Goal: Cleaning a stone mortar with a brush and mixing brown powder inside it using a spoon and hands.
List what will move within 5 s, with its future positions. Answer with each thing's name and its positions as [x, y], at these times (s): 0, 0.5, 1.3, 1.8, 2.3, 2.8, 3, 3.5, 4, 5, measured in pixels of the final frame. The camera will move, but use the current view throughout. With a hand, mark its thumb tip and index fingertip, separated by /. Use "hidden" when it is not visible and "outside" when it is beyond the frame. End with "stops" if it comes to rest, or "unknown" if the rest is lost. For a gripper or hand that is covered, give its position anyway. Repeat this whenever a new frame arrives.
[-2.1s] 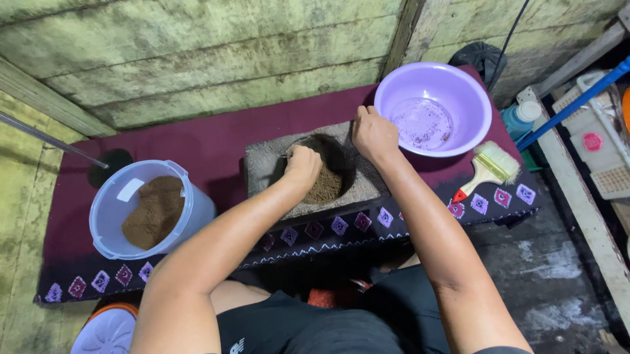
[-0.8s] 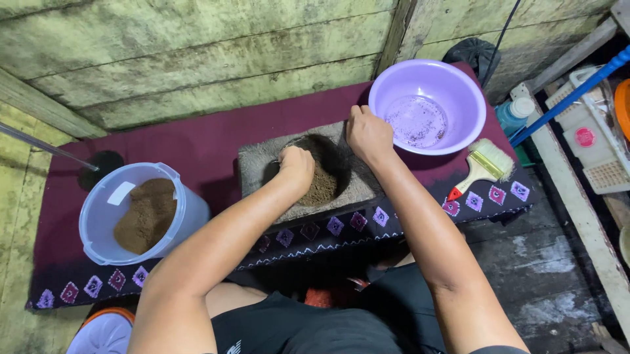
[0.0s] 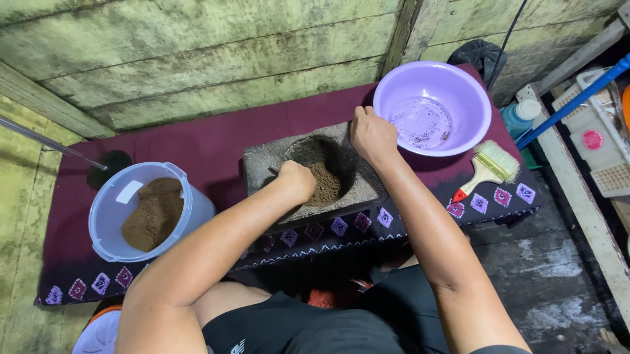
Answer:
metal spoon: [277, 173] [288, 156] [280, 164] [281, 177] [276, 163] [281, 176] [277, 176] [288, 157] [278, 177] [279, 176]
left hand: [303, 184]/[299, 187] [306, 164]/[306, 168] [303, 167]/[304, 171] [307, 184]/[307, 187] [303, 163]/[304, 169] [307, 182]/[305, 186] [306, 183]/[301, 187] [311, 167]/[310, 170] [312, 184]/[309, 186] [312, 181]/[310, 186]

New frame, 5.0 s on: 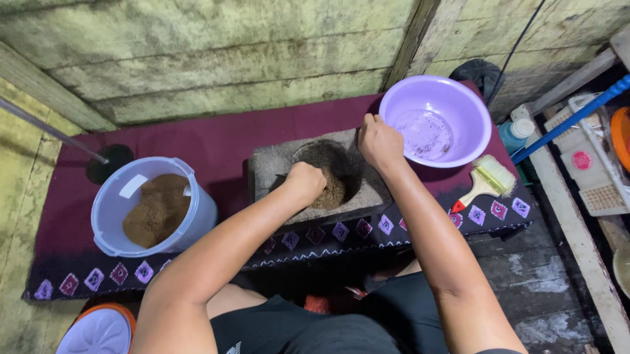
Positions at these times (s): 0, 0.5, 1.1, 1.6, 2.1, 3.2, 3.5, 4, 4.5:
metal spoon: [283, 176] [295, 154] [290, 169] [291, 163] [291, 158] [289, 172] [308, 142] [319, 160] [319, 160]
left hand: [317, 182]/[313, 187] [319, 163]/[319, 170] [308, 185]/[306, 182] [303, 165]/[299, 167] [309, 171]/[309, 172] [312, 189]/[307, 188] [325, 164]/[320, 166] [300, 132]/[294, 137] [291, 110]/[292, 123]
right hand: [363, 129]/[368, 127] [363, 128]/[368, 127] [363, 129]/[368, 125] [361, 128]/[366, 127] [361, 128]/[366, 125] [361, 127]/[366, 125] [362, 126]/[366, 125] [361, 128]/[366, 128] [328, 153]/[330, 149]

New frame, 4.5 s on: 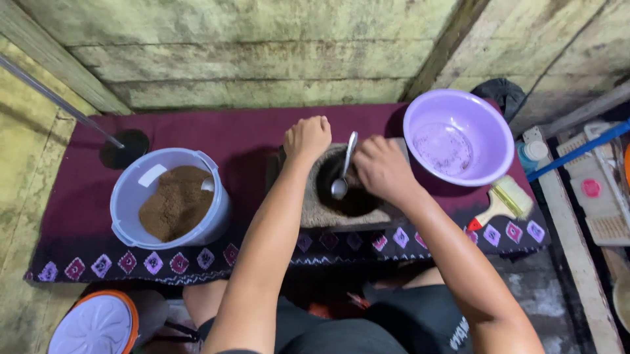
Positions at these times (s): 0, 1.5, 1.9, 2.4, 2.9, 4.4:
metal spoon: [345, 167] hidden [333, 180] [361, 173] [345, 179] [346, 173]
left hand: [324, 118]/[321, 131] [331, 131]/[328, 131] [337, 133]/[330, 144] stops
right hand: [359, 165]/[361, 161] [363, 173]/[360, 168] [342, 184]/[348, 187] [338, 194]/[345, 197] [342, 184]/[348, 177] [357, 180]/[361, 183]

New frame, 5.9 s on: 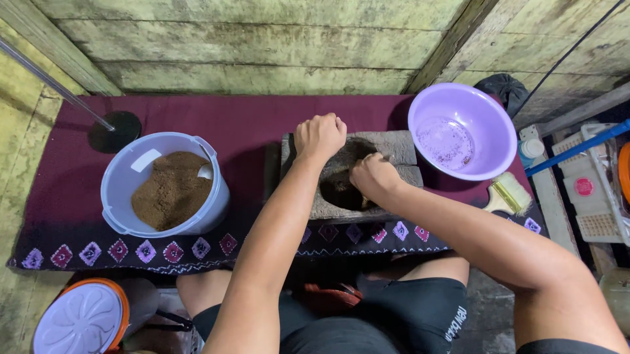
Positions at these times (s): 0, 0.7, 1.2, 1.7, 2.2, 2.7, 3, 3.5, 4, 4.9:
metal spoon: [380, 160] [358, 178] [351, 177] [391, 173] [389, 142] [389, 165] [384, 158] [390, 136] [384, 156] [382, 154]
right hand: [364, 172]/[372, 177] [368, 176]/[372, 179] [362, 175]/[368, 176] [357, 193]/[366, 190] [365, 166]/[375, 171] [354, 187]/[363, 189] [358, 183]/[363, 187] [368, 162]/[371, 168] [354, 182]/[361, 188] [363, 185]/[365, 190]

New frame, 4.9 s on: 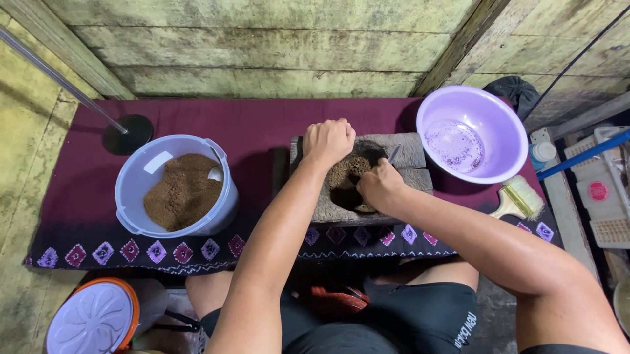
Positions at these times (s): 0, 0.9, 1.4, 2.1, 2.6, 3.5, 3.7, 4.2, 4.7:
metal spoon: [391, 157] [393, 164] [388, 167] [381, 170] [390, 170] [355, 181] [358, 187] [347, 164] [378, 172]
right hand: [371, 189]/[374, 194] [385, 178]/[390, 183] [367, 187]/[373, 190] [352, 190]/[360, 193] [368, 193]/[376, 194] [368, 181]/[370, 188] [373, 185]/[377, 189] [358, 171]/[360, 172] [352, 186]/[359, 186]

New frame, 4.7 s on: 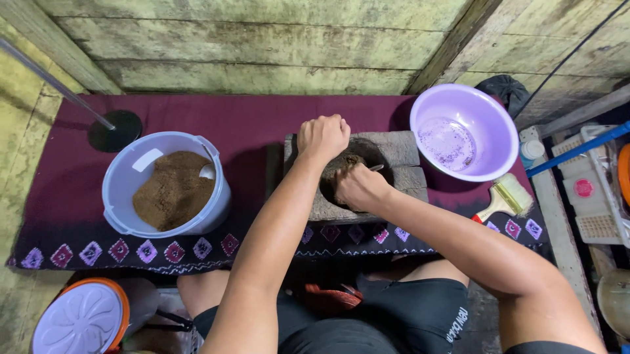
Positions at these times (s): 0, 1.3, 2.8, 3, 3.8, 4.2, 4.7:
metal spoon: [373, 169] [361, 161] [401, 172] [403, 171] [406, 168] [406, 169] [353, 182]
right hand: [347, 183]/[354, 183] [340, 189]/[350, 191] [374, 183]/[381, 191] [373, 181]/[377, 190] [372, 179]/[379, 186] [368, 184]/[374, 189] [361, 179]/[371, 184]

